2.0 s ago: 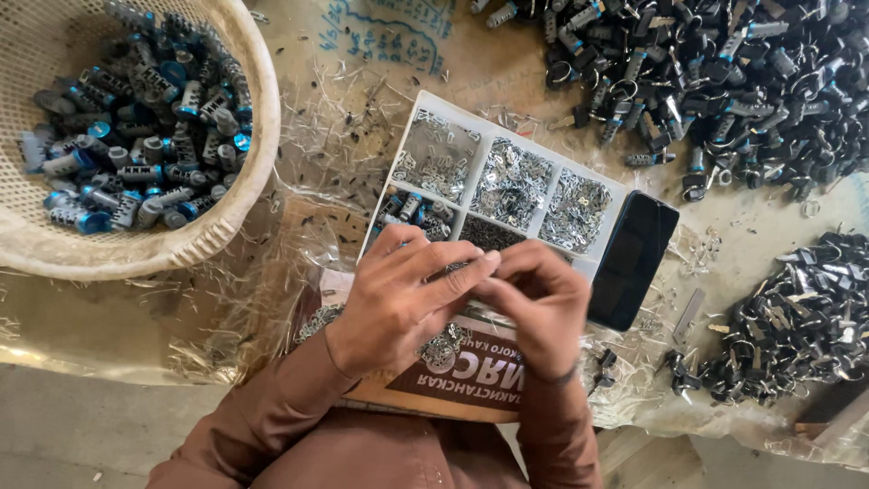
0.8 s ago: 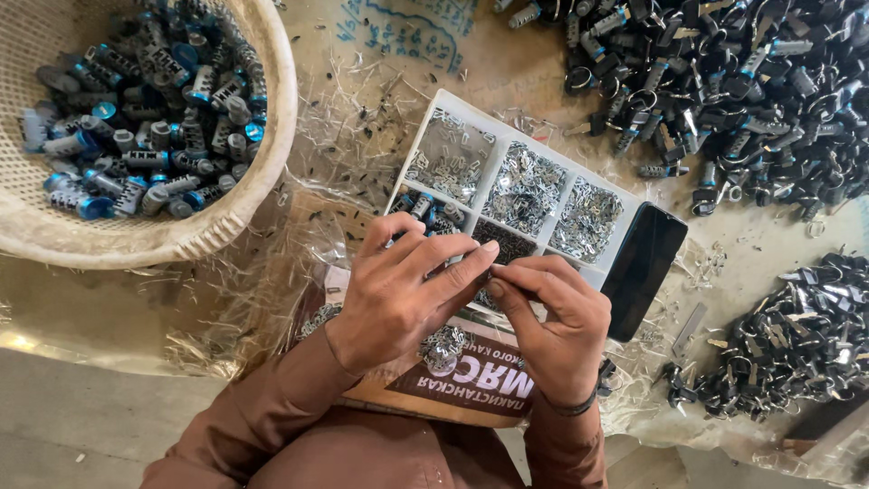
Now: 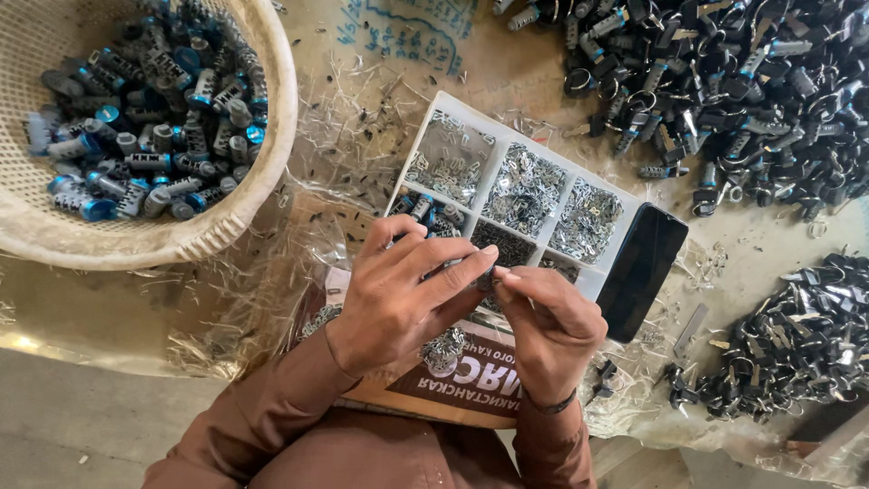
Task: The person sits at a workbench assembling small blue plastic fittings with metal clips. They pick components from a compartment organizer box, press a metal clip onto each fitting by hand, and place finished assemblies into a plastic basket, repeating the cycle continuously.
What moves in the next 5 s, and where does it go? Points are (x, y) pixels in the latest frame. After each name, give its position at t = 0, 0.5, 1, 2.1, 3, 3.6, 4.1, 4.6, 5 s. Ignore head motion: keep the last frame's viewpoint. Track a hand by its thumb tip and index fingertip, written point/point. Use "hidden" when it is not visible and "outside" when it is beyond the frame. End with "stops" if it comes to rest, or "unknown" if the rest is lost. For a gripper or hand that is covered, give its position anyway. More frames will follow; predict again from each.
grey lock cylinder with blue cap: hidden hidden hidden (471, 371) (462, 459) (464, 438) (459, 446) (362, 416) (349, 407)
left hand: (478, 295)/(492, 252) (479, 290)/(494, 256) (473, 290)/(487, 251) (484, 392)/(493, 350) (445, 472)/(474, 440) (453, 457)/(471, 419) (446, 459)/(461, 428) (353, 439)/(355, 398) (349, 425)/(345, 386)
right hand: (500, 292)/(507, 280) (503, 292)/(527, 263) (494, 287)/(524, 256) (477, 383)/(494, 335) (460, 453)/(470, 454) (497, 435)/(507, 438) (461, 435)/(474, 434) (375, 416)/(390, 378) (390, 421)/(383, 412)

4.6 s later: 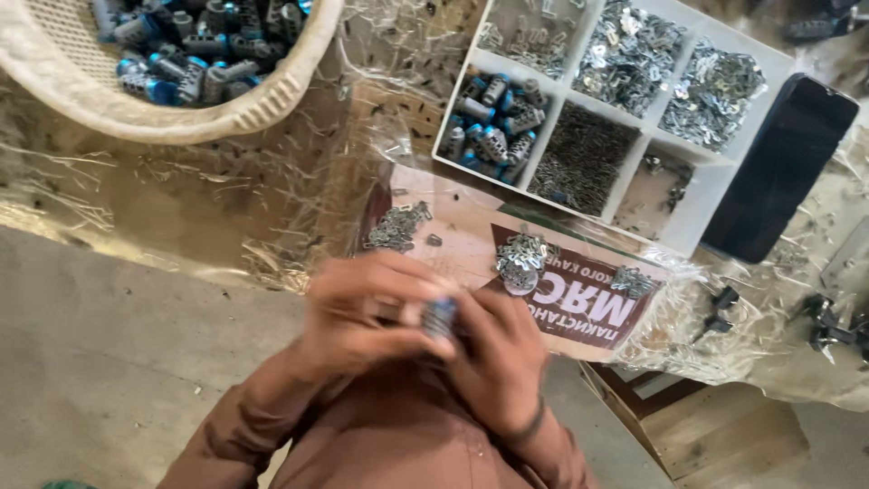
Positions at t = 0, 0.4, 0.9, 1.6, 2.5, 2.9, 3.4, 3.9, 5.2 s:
grey lock cylinder with blue cap: (439, 316) (424, 308) (498, 353) (489, 337) (526, 357) (532, 355) (434, 300) (445, 311) (532, 384)
left hand: (430, 342)/(431, 295) (425, 328)/(419, 283) (485, 376)/(497, 329) (479, 361)/(489, 316) (510, 377)/(524, 334) (514, 371)/(535, 336) (435, 327)/(424, 282) (443, 332)/(439, 295) (511, 400)/(535, 358)
right hand: (450, 334)/(465, 291) (466, 338)/(460, 324) (514, 355)/(524, 354) (496, 344)/(536, 307) (542, 366)/(562, 366) (537, 357)/(552, 360) (456, 324)/(470, 286) (471, 359)/(482, 347) (524, 416)/(531, 394)

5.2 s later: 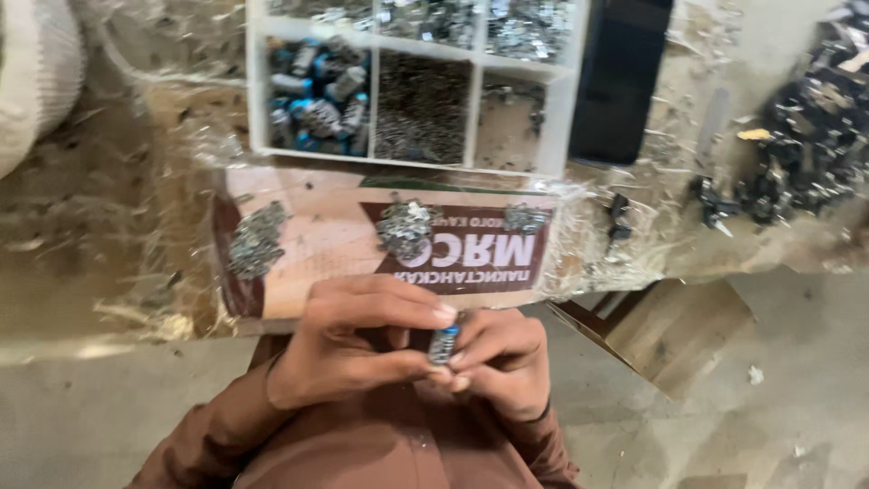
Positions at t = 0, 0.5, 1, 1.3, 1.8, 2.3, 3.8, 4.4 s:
grey lock cylinder with blue cap: (443, 342) (437, 331) (429, 328) (428, 342) (165, 317) (348, 325) (188, 304) (367, 339)
left hand: (429, 365)/(437, 316) (433, 357)/(429, 309) (420, 343)/(421, 310) (420, 356)/(420, 329) (210, 340)/(135, 310) (361, 345)/(335, 307) (216, 317)/(151, 287) (370, 361)/(348, 315)
right hand: (456, 375)/(455, 352) (463, 338)/(469, 332) (451, 323)/(459, 312) (447, 334)/(457, 313) (332, 315)/(330, 257) (436, 284)/(444, 278) (303, 318)/(308, 241) (402, 361)/(416, 348)

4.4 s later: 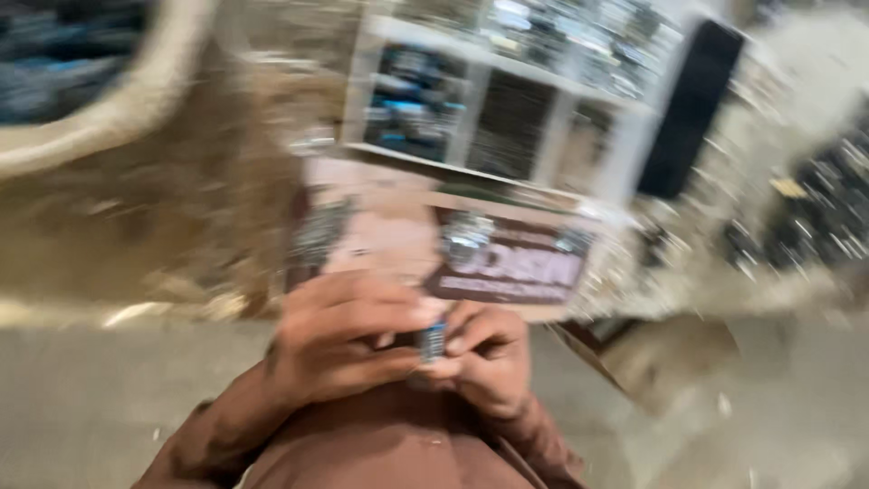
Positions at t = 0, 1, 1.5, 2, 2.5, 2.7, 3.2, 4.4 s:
grey lock cylinder with blue cap: (433, 341) (497, 320) (492, 320) (502, 324) (522, 303) (530, 306) (511, 307) (508, 302)
black-headed keys on a ring: (653, 246) (653, 246) (653, 246) (653, 246) (655, 305) (565, 309) (553, 313) (552, 265)
left hand: (430, 362)/(421, 316) (496, 346)/(494, 300) (482, 338)/(487, 299) (472, 330)/(492, 309) (506, 310)/(522, 290) (518, 316)/(528, 293) (501, 316)/(509, 294) (479, 321)/(506, 287)
right hand: (441, 363)/(456, 353) (557, 307)/(561, 301) (503, 327)/(508, 322) (567, 285)/(588, 273) (670, 308)/(675, 289) (570, 316)/(583, 299) (555, 316)/(567, 299) (503, 331)/(507, 308)

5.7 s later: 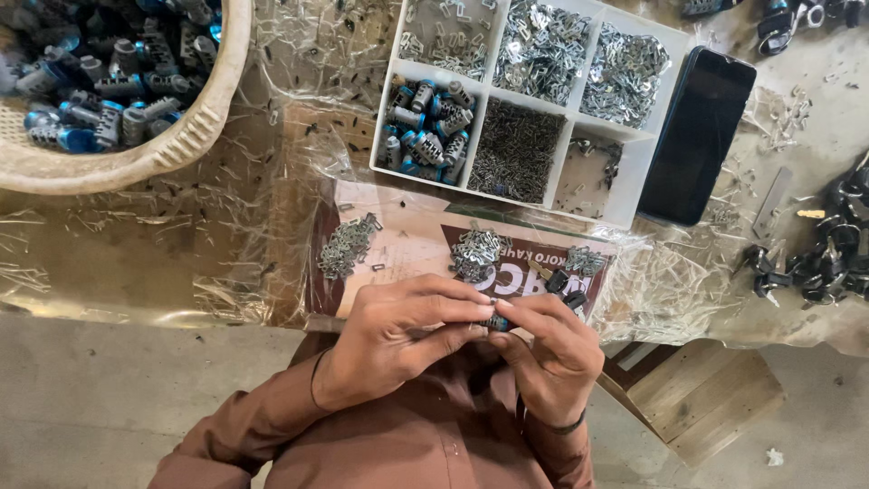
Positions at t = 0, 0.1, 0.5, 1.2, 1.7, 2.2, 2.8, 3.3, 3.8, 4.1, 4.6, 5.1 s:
grey lock cylinder with blue cap: (497, 322) (497, 320) (503, 325) (484, 368) (443, 309) (486, 347) (486, 338) (492, 351) (491, 338) (494, 329) (499, 315) (516, 298)
black-headed keys on a ring: (562, 287) (562, 287) (562, 287) (562, 287) (562, 287) (562, 287) (562, 287) (562, 287) (562, 287) (551, 301) (532, 324) (528, 326)
left hand: (469, 331)/(483, 312) (466, 332)/(479, 314) (363, 255)/(367, 235) (471, 386)/(505, 349) (437, 333)/(443, 283) (480, 370)/(502, 326) (477, 364)/(482, 314) (480, 375)/(492, 327) (470, 352)/(493, 320) (476, 331)/(498, 307) (485, 331)/(500, 307) (488, 326)/(501, 307)
right hand: (492, 332)/(504, 303) (489, 330)/(501, 302) (505, 335)/(514, 309) (497, 363)/(501, 344) (468, 330)/(495, 279) (545, 375)/(543, 360) (508, 353)/(515, 346) (514, 366)/(514, 335) (550, 303)/(574, 288) (539, 326)/(564, 313) (527, 324)/(544, 305) (526, 293)/(531, 275)

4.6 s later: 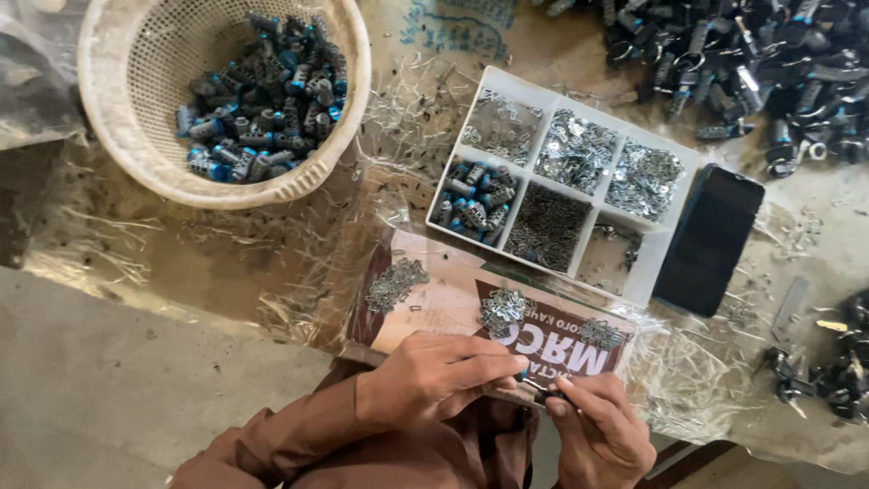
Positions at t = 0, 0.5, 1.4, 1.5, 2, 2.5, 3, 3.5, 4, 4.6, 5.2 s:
grey lock cylinder with blue cap: (517, 375) (535, 366) (515, 388) (504, 386) hidden hidden hidden hidden hidden hidden hidden
black-headed keys on a ring: (785, 376) (785, 376) (785, 376) (785, 376) (785, 376) (790, 364) (602, 397) (575, 375) (550, 393) (598, 402) (716, 341)
left hand: (503, 389)/(519, 366) (505, 384)/(520, 367) (496, 392)/(513, 365) (489, 388)/(502, 366) (439, 323)/(439, 307) (440, 319)/(438, 305) (590, 405)/(621, 373) (552, 376)/(569, 360) (539, 374)/(542, 356) (542, 388)/(554, 382) (474, 230)/(476, 214)
right hand: (543, 394)/(561, 376) (545, 366)/(551, 349) (523, 400)/(538, 384) (518, 400)/(526, 382) (672, 377)/(686, 318) (765, 360)/(791, 354) (586, 413)/(594, 383) (567, 385)/(574, 358) (558, 394)/(560, 372) (600, 409)/(602, 385) (692, 377)/(681, 369)

